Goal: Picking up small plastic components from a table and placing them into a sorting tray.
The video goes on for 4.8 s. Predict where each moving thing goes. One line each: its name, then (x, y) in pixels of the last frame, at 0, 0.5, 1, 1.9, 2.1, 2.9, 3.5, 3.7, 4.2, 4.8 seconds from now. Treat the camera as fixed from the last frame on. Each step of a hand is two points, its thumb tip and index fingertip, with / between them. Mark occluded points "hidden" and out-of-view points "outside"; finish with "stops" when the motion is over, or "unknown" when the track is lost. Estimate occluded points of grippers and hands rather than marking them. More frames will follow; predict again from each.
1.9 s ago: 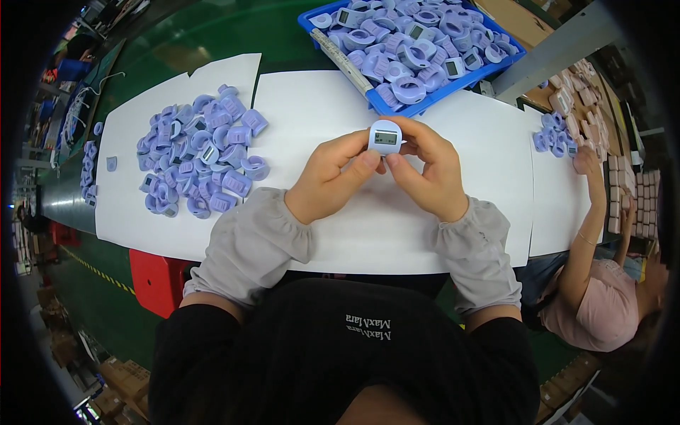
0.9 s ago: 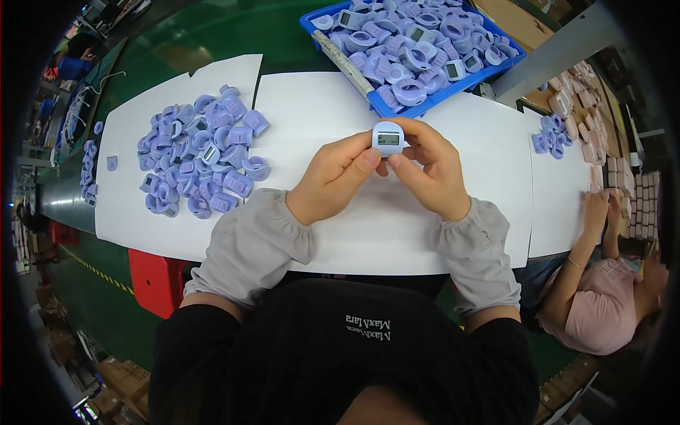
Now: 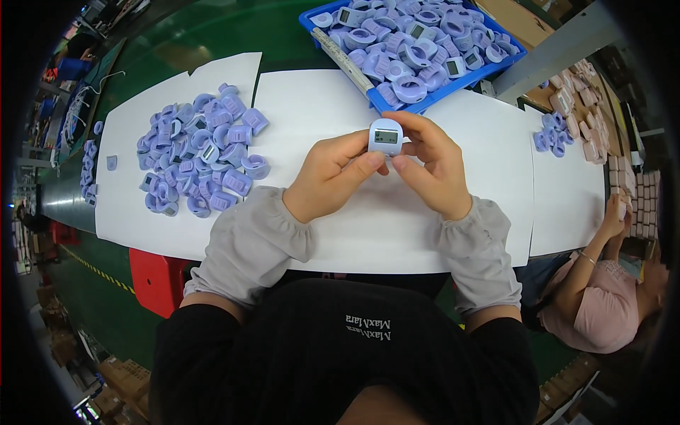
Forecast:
lavender digital ring counter: (386, 137) (387, 137) (387, 137) (544, 111) (544, 111) (544, 111) hidden hidden hidden hidden
lavender digital ring counter: (254, 119) (254, 119) (254, 119) (324, 106) (365, 137) (375, 127) (381, 134) (382, 134) (386, 134) (491, 11)
lavender digital ring counter: (240, 134) (240, 134) (240, 134) (240, 134) (240, 134) (240, 134) (240, 134) (240, 134) (240, 134) (251, 125)
left hand: (377, 157)/(390, 147) (375, 152)/(391, 139) (373, 151)/(391, 140) (306, 113)/(314, 95) (357, 136)/(365, 104) (370, 145)/(379, 125) (371, 153)/(388, 135) (374, 153)/(388, 140) (375, 152)/(389, 143) (250, 143)/(262, 124)
right hand: (395, 160)/(386, 115) (392, 158)/(384, 119) (391, 159)/(385, 122) (474, 117)/(471, 88) (375, 166)/(378, 120) (386, 150)/(391, 108) (387, 158)/(382, 113) (387, 158)/(382, 114) (390, 155)/(385, 118) (488, 15)/(493, 5)

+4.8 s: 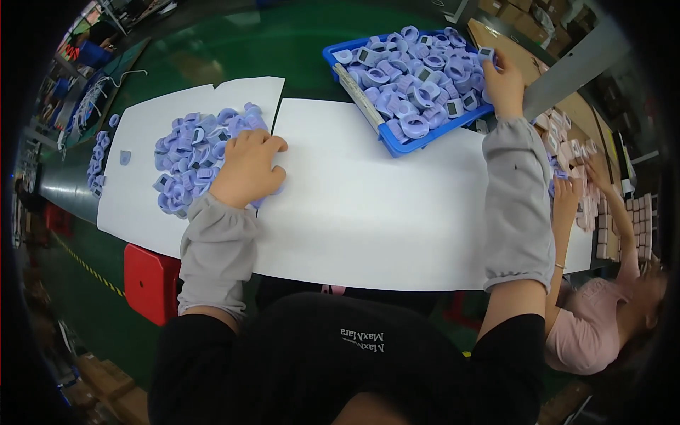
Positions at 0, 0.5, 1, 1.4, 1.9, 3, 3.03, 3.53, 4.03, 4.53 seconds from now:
lavender digital ring counter: (276, 145) (282, 140) (390, 171) (399, 159) (396, 163) (406, 159) (419, 151) (487, 64) hidden hidden
bunch of lavender ring counters: (239, 124) (239, 124) (239, 124) (239, 124) (239, 124) (239, 124) (239, 124) (239, 124) (267, 129) (267, 142)
left hand: (267, 161)/(280, 145) (290, 154)/(283, 140) (373, 158)/(377, 178) (382, 175)/(383, 166) (380, 177)/(392, 167) (382, 184)/(390, 160) (380, 184)/(386, 158) (266, 225)/(245, 176) (312, 163)/(305, 133) (386, 165)/(386, 140)
right hand: (484, 59)/(489, 49) (453, 125)/(455, 106) (391, 185)/(385, 151) (394, 178)/(397, 141) (394, 184)/(397, 139) (409, 174)/(406, 140) (414, 169)/(412, 136) (482, 62)/(489, 53) (442, 128)/(440, 108) (404, 172)/(405, 153)

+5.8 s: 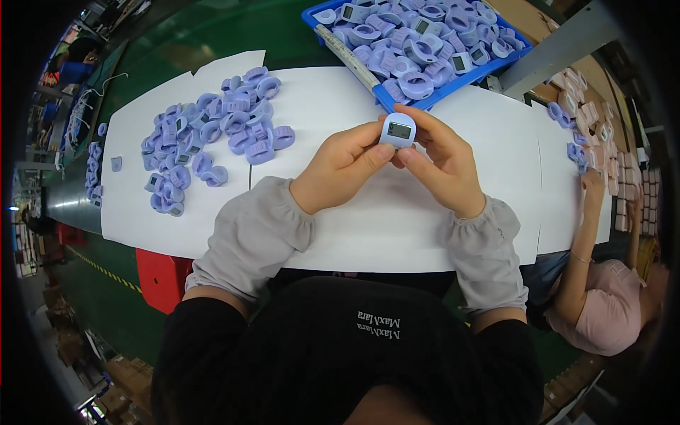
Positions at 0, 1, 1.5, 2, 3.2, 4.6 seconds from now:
left hand: (388, 150)/(407, 134) (393, 156)/(408, 137) (392, 155)/(409, 139) (393, 154)/(408, 139) (391, 155)/(395, 142) (386, 146)/(405, 142)

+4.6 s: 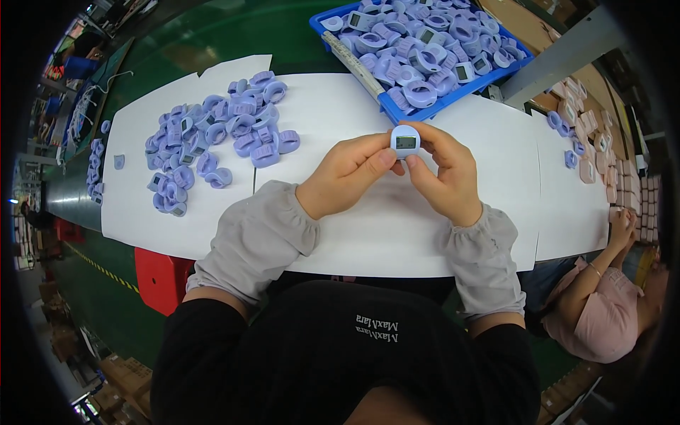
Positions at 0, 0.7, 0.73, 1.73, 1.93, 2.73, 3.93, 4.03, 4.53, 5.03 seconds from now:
lavender digital ring counter: (405, 142) (405, 142) (406, 143) (512, 113) (546, 122) (549, 132) stops
lavender digital ring counter: (288, 141) (288, 141) (288, 141) (288, 141) (299, 127) (392, 150) (402, 143) stops
left hand: (390, 153)/(408, 149) (391, 154)/(409, 149) (391, 154)/(409, 148) (297, 143)/(295, 124) (292, 127)/(293, 115) (370, 137)/(388, 131) (389, 157)/(405, 143) (390, 157)/(405, 144) (389, 156)/(407, 145) (394, 164)/(409, 155)
right hand: (409, 158)/(405, 122) (408, 162)/(403, 126) (408, 161)/(403, 126) (512, 118)/(511, 109) (539, 122)/(555, 120) (387, 170)/(389, 128) (406, 161)/(401, 124) (407, 161)/(402, 124) stops

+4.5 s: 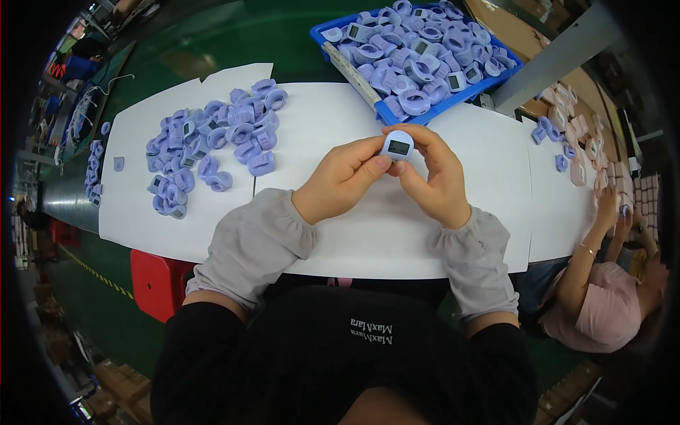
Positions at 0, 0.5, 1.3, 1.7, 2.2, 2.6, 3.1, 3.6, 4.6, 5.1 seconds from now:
lavender digital ring counter: (397, 147) (398, 148) (397, 147) (397, 148) (397, 147) (454, 116) (492, 121) (529, 129) stops
lavender digital ring counter: (276, 100) (276, 100) (276, 100) (276, 100) (276, 100) (276, 100) (278, 95) (409, 164) (399, 146) (402, 148)
left hand: (386, 160)/(402, 150) (391, 167)/(405, 159) (390, 167)/(400, 160) (386, 161)/(402, 154) (386, 161)/(402, 150) (342, 114)/(339, 106) (278, 106)/(276, 100) (383, 168)/(398, 162) (387, 160)/(402, 146) (391, 164)/(405, 147)
right hand: (400, 165)/(395, 130) (402, 170)/(395, 132) (403, 166)/(400, 129) (401, 167)/(398, 133) (400, 167)/(398, 131) (456, 131)/(461, 106) (506, 117)/(528, 104) (407, 179)/(403, 135) (400, 168)/(398, 124) (402, 167)/(400, 128)

